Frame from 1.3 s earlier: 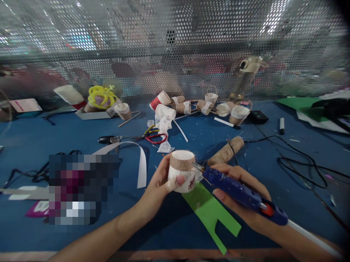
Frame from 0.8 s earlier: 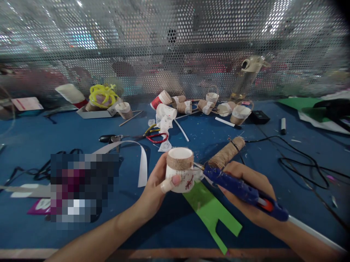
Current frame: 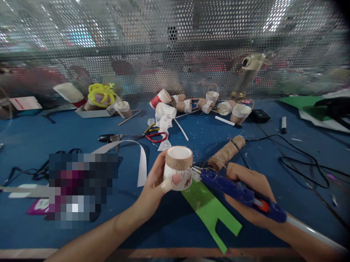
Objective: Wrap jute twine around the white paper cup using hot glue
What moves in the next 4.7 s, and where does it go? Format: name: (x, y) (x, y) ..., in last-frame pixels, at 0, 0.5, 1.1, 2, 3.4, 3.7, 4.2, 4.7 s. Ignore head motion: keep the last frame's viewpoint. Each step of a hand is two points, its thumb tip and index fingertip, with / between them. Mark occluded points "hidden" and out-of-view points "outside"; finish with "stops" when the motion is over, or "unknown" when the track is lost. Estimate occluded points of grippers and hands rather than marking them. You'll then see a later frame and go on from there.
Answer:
white paper cup with jute band and printed ribbon: (178, 168) (179, 168) (178, 169) (180, 169) (180, 169) (178, 170) (182, 172) (186, 174)
blue hot glue gun with orange switch: (240, 192) (239, 192) (239, 189) (238, 193) (236, 194) (236, 188) (248, 177) (235, 181)
left hand: (178, 174)/(177, 152) (176, 172)/(177, 152) (174, 173)/(175, 151) (178, 170)/(183, 155) (182, 170)/(182, 153) (177, 170)/(182, 155) (183, 172)/(185, 156) (188, 173)/(188, 157)
right hand: (223, 189)/(240, 193) (224, 189)/(241, 193) (224, 188)/(240, 192) (223, 190)/(241, 194) (224, 188)/(237, 194) (223, 188)/(239, 192) (223, 173)/(227, 172) (209, 182)/(216, 175)

